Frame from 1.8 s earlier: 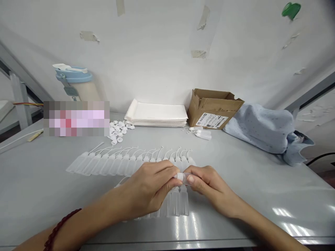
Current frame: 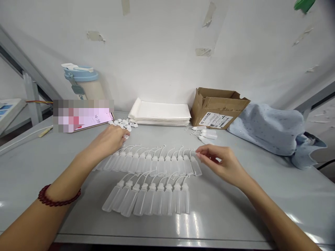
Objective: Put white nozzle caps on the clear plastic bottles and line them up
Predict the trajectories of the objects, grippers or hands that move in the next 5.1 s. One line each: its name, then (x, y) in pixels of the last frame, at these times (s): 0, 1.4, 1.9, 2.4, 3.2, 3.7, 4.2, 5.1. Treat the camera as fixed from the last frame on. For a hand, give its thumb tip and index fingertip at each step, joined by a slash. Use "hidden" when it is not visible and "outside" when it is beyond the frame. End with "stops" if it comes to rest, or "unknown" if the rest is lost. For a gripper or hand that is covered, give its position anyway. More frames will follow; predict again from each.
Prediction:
clear plastic bottle: (185, 199) (193, 193) (187, 168) (185, 171) (187, 170) (188, 172) (190, 171) (190, 172)
white nozzle cap: hidden (139, 130) (171, 160) (177, 161) (178, 168) (178, 171) (179, 169) (181, 170)
left hand: (125, 138)/(128, 139) (143, 131)/(140, 131) (174, 163)/(176, 161) (177, 164)/(182, 159) (183, 171)/(179, 170) (181, 173)/(179, 176) (183, 173)/(182, 170) (184, 168)/(181, 179)
right hand: (200, 154)/(198, 157) (197, 215)/(189, 183) (187, 180)/(182, 160) (186, 178)/(178, 167) (190, 175)/(179, 164) (189, 177)/(180, 169) (187, 175)/(183, 168) (188, 172)/(187, 170)

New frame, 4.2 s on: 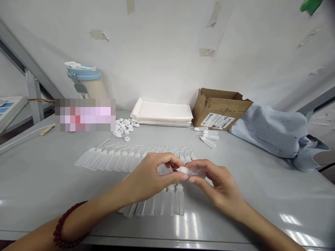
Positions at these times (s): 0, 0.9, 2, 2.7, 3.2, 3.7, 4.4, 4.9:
clear plastic bottle: (194, 172) (194, 173) (192, 166) (191, 164) (189, 167) (193, 168) (193, 168) (220, 135)
white nozzle cap: (182, 170) (184, 171) (180, 166) (180, 164) (179, 166) (180, 168) (182, 170) (210, 133)
left hand: (187, 174)/(185, 171) (188, 169)/(184, 181) (180, 166)/(181, 175) (179, 160)/(181, 176) (182, 171)/(182, 174) (183, 168)/(178, 184) (182, 173)/(179, 178) (129, 132)/(135, 131)
right hand: (190, 176)/(186, 169) (191, 174)/(190, 171) (197, 164)/(194, 174) (197, 156)/(201, 181) (192, 163)/(194, 176) (195, 167)/(191, 165) (196, 164)/(193, 169) (219, 136)/(219, 134)

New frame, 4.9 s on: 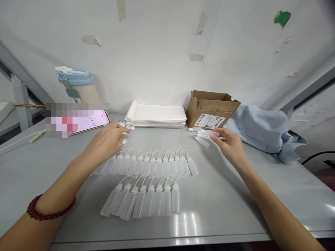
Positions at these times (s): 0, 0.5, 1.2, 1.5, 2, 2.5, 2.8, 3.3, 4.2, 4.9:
clear plastic bottle: (211, 135) (212, 140) (210, 141) stops
clear plastic bottle: (193, 167) (193, 167) (193, 167) (193, 165) (197, 155) (189, 167) (189, 172) (183, 175) (191, 182) (189, 180)
white nozzle cap: hidden hidden hidden (123, 141) (166, 153) (174, 166) (177, 170) (177, 174) (181, 180) (181, 178)
left hand: (124, 135)/(130, 134) (122, 142)/(127, 142) (122, 143)/(126, 143) (122, 141)/(126, 142) (164, 155)/(170, 152) (176, 168)/(181, 169) (177, 174)/(181, 171) (180, 178)/(182, 180) (179, 181)/(190, 181) (180, 179)/(189, 178)
right hand: (211, 135)/(211, 133) (208, 140)/(208, 138) (195, 180)/(191, 161) (195, 176)/(191, 161) (193, 163)/(191, 145) (186, 166)/(182, 167) (185, 168)/(184, 176) (182, 171)/(186, 181) (182, 186)/(175, 187) (180, 184)/(163, 176)

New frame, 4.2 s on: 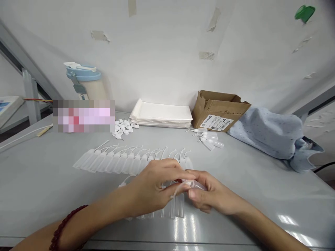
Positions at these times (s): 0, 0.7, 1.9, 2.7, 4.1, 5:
clear plastic bottle: (197, 185) (196, 184) (193, 183) (193, 183) (194, 184) (193, 171)
white nozzle cap: (187, 183) (188, 181) (187, 181) (188, 182) (188, 182) (183, 168)
left hand: (185, 184)/(197, 185) (187, 182)/(196, 181) (187, 186)/(190, 184) (187, 187)/(191, 184) (187, 183)/(183, 189) (184, 167)/(179, 178)
right hand: (189, 190)/(181, 190) (187, 188)/(168, 178) (187, 183)/(195, 199) (188, 182)/(196, 199) (191, 175)/(191, 190) (189, 175)/(185, 172)

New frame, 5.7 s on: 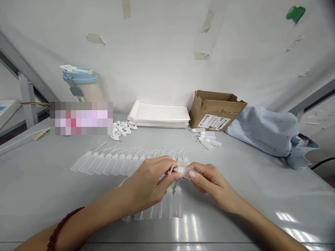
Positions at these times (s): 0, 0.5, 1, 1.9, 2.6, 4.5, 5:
clear plastic bottle: (187, 172) (190, 173) (189, 175) (208, 146) (214, 142) stops
clear plastic bottle: (186, 162) (186, 162) (186, 162) (186, 162) (186, 162) (191, 167) (195, 159)
white nozzle cap: (180, 170) (180, 170) (181, 174) (201, 143) hidden hidden hidden
left hand: (179, 171)/(180, 177) (181, 173)/(181, 178) (179, 177)/(182, 180) (150, 141)/(152, 140) (125, 139)/(127, 137) (117, 142)/(121, 142) (157, 144)/(153, 143)
right hand: (188, 171)/(186, 184) (186, 175)/(180, 179) (188, 172)/(188, 188) (206, 141)/(201, 151) (208, 138)/(207, 136) (189, 177)/(186, 160) (193, 173)/(189, 149)

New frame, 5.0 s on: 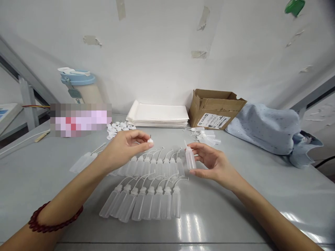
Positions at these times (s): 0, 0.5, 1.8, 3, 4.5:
clear plastic bottle: (191, 159) (185, 171) (182, 168) (187, 177) (184, 181)
white nozzle cap: (150, 142) (171, 161) (169, 160) (179, 175) (178, 180)
left hand: (154, 144)/(150, 144) (174, 162)/(174, 161) (173, 160)/(172, 159) (182, 179)/(179, 177) (182, 182)/(174, 190)
right hand: (190, 173)/(187, 149) (194, 187)/(177, 157) (191, 175)/(175, 159) (180, 176)/(183, 179) (179, 175)/(183, 181)

